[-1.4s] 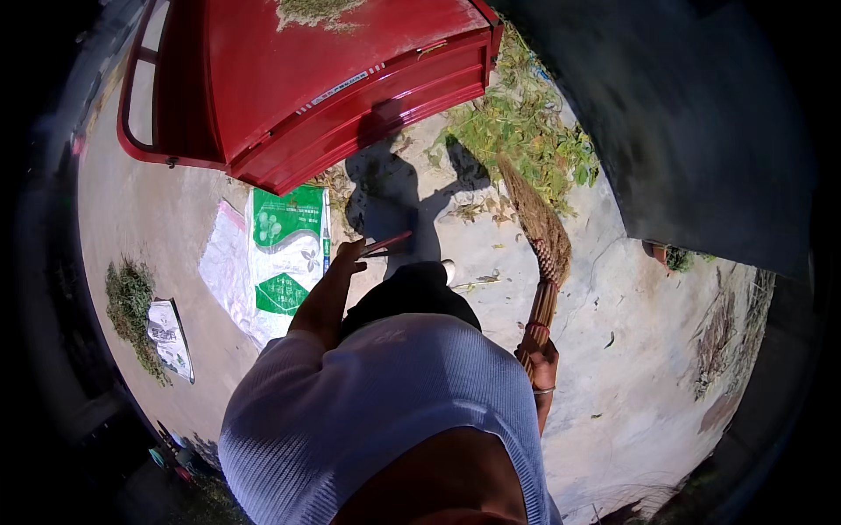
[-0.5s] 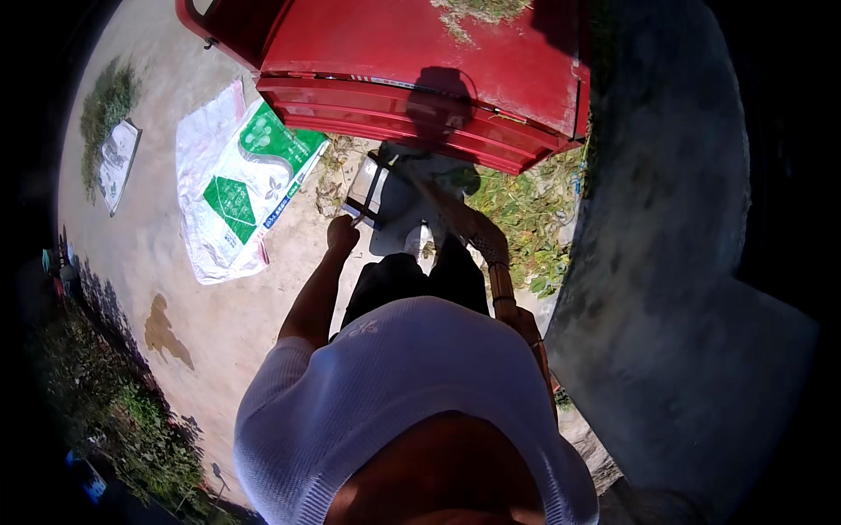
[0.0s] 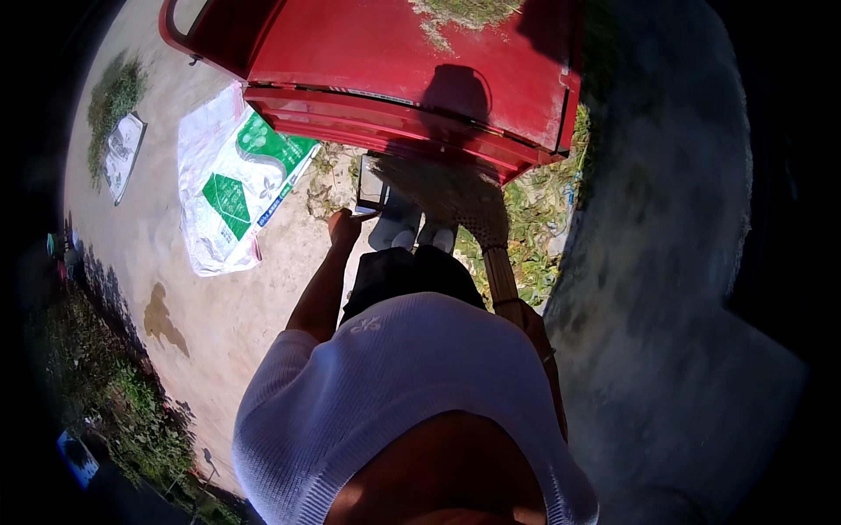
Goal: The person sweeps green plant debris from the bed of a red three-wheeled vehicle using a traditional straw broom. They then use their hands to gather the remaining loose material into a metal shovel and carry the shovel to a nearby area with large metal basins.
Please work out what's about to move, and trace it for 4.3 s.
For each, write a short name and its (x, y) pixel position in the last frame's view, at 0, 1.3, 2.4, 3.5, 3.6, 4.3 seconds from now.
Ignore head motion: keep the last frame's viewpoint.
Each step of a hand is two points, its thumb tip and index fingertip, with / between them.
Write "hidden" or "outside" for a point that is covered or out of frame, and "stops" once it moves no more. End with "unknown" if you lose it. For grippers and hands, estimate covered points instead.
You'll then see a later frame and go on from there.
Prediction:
straw broom: (486, 232) (371, 164) (516, 241) (646, 117) (652, 99) outside
metal dustpan shovel with long red handle: (385, 188) (356, 190) (466, 208) (418, 236) (425, 236) (546, 259)
left hand: (354, 219)/(351, 219) (342, 227)/(336, 222) (456, 227)/(438, 223) (418, 277)/(417, 278) (426, 284)/(425, 285) (533, 416)/(525, 435)
right hand: (501, 322)/(513, 296) (363, 199)/(376, 188) (486, 293)/(506, 281) (643, 169)/(644, 155) (655, 151)/(654, 137) outside

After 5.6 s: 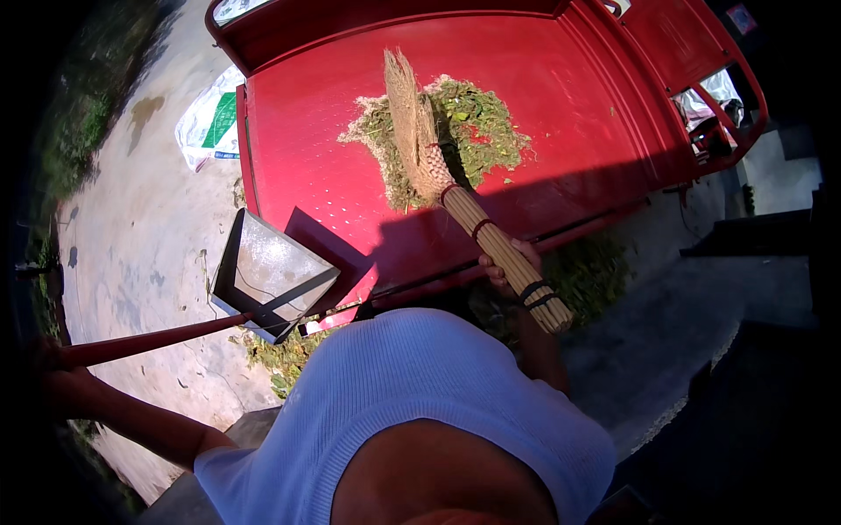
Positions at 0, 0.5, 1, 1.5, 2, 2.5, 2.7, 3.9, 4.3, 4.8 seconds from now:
straw broom: (440, 184) (547, 124) (520, 137) (624, 139) (607, 148) (581, 100) (555, 116) (430, 51) (417, 117) (506, 92)
metal dustpan shovel with long red handle: hidden (350, 228) (375, 226) (374, 233) (332, 251) stops
pile of green plant debris: (444, 135) (448, 139) (436, 139) (431, 141) (431, 141) (431, 141) (431, 141) (431, 141) (424, 155) (439, 150)
right hand: (516, 239)/(484, 232) (550, 149)/(544, 145) (556, 188)/(548, 170) (625, 155)/(625, 152) (632, 183)/(626, 175) (570, 133)/(572, 132) (584, 180)/(583, 157) (446, 91)/(442, 74) (498, 159)/(476, 126) (550, 161)/(547, 133)

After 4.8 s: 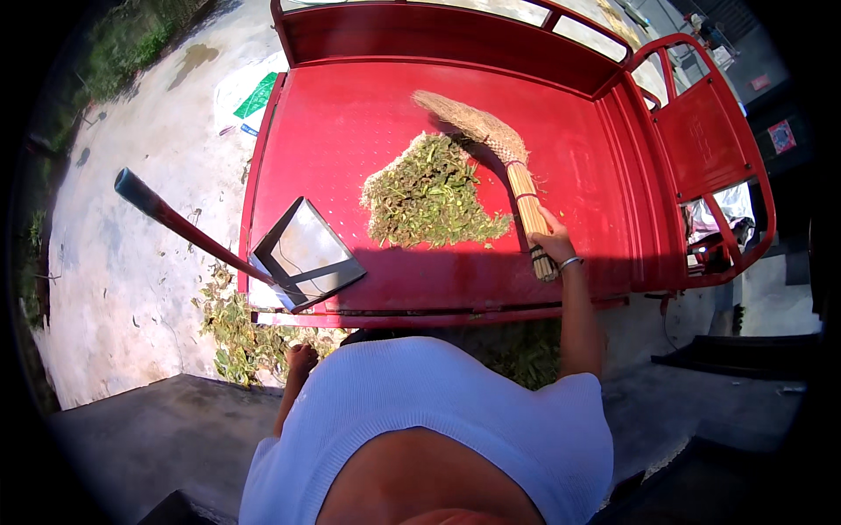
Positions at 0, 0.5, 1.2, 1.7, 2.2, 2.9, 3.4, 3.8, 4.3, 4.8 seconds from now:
straw broom: (511, 157) (504, 206) (568, 214) stops
left hand: (308, 343)/(309, 347) (321, 355)/(321, 358) (343, 374)/(340, 376) (384, 267)/(368, 235) (403, 200)/(404, 185) (400, 247)/(404, 217) (405, 257)/(401, 228) (408, 242)/(406, 221) (409, 240)/(394, 216) (323, 256)/(313, 237)
right hand: (530, 236)/(536, 208) (514, 292)/(524, 264) (498, 236)/(517, 211) (427, 204)/(425, 184) (415, 183)/(411, 153) (447, 235)/(441, 197) (447, 261)/(457, 220) (417, 248)/(418, 215) (407, 233)/(402, 205) (325, 250)/(322, 224)

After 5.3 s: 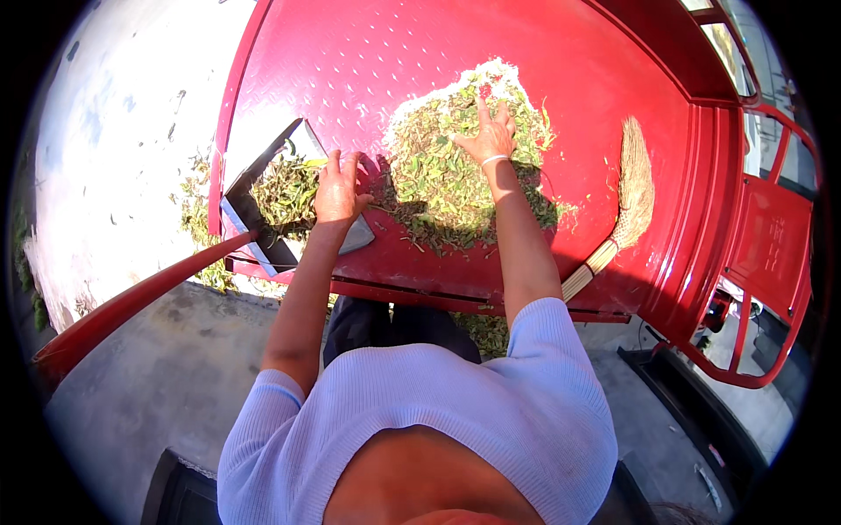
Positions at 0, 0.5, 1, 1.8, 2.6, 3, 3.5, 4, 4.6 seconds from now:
left hand: (364, 199)/(351, 154) (431, 210)/(446, 183) (447, 206)/(457, 154) (445, 222)/(465, 192) (464, 227)/(471, 192) (368, 217)/(363, 182) (342, 221)/(324, 189) (430, 184)/(424, 140) (454, 197)/(454, 164)
right hand: (456, 138)/(473, 106) (464, 188)/(465, 162) (453, 146)/(455, 121) (471, 220)/(484, 186) (475, 225)/(481, 190) (380, 217)/(374, 178) (431, 194)/(429, 153) (487, 180)/(494, 153) (485, 185)/(491, 163)

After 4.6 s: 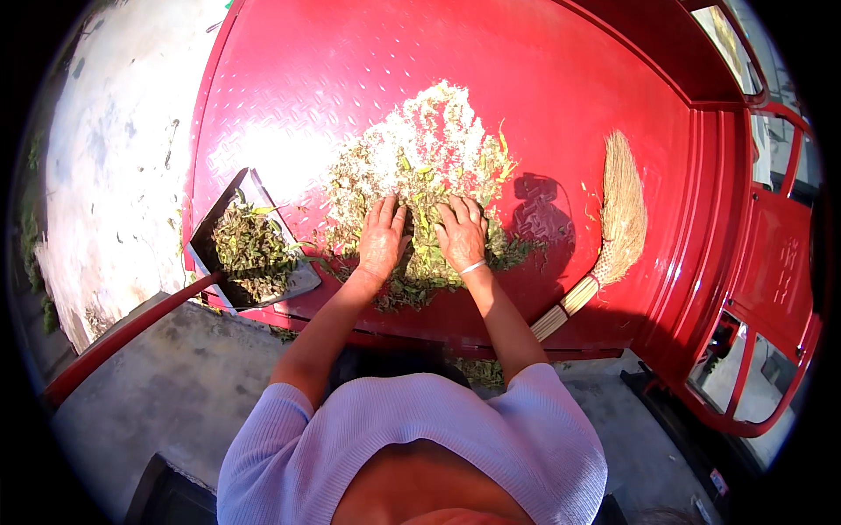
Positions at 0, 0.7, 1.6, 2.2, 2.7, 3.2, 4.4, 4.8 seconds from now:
pile of green plant debris: (420, 203) (422, 208) (416, 209) (405, 205) (403, 212) (401, 209) (404, 213) (414, 215)
left hand: (404, 237)/(402, 203) (403, 272)/(401, 229) (393, 266)/(396, 223) (347, 249)/(345, 213) (219, 257)/(207, 229) (251, 253)/(242, 230) (367, 255)/(357, 224) (378, 265)/(362, 224)
right hand: (437, 224)/(442, 199) (458, 232)/(468, 207) (430, 265)/(449, 219) (360, 248)/(358, 211) (252, 293)/(237, 256) (396, 206)/(410, 179) (410, 206)/(418, 184) (465, 236)/(481, 220)

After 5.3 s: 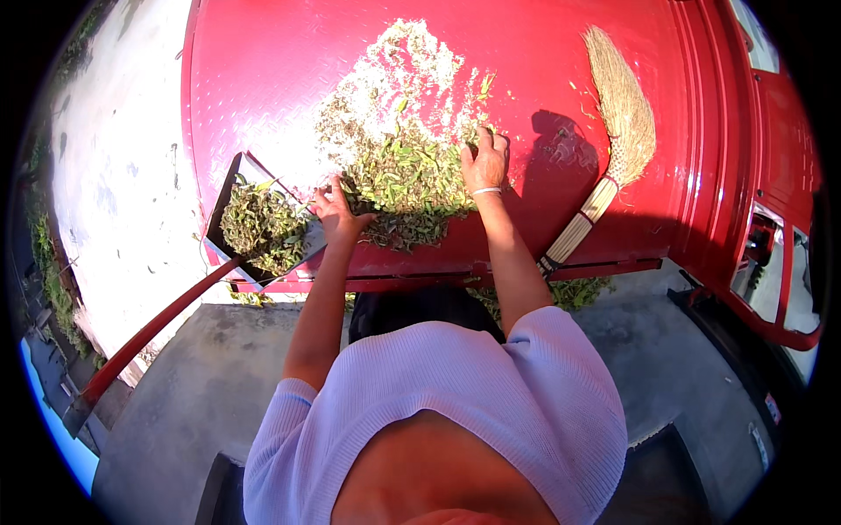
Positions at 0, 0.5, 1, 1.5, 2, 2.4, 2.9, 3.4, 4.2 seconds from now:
pile of green plant debris: (407, 157) (399, 156) (405, 169) (396, 162) (398, 154) (403, 154) (410, 159) (402, 169) (427, 165)
left hand: (370, 218)/(331, 174) (392, 201)/(391, 175) (391, 232)/(376, 187) (377, 207)/(380, 176) (266, 247)/(259, 223) (283, 256)/(271, 233) (281, 252)/(273, 233) (366, 198)/(357, 164) (398, 185)/(397, 167)
right hand: (460, 150)/(479, 128) (385, 203)/(394, 167) (432, 246)/(446, 198) (392, 209)/(390, 173) (280, 262)/(266, 223) (342, 196)/(335, 164) (435, 167)/(436, 137) (408, 156)/(404, 145) (450, 192)/(454, 174)

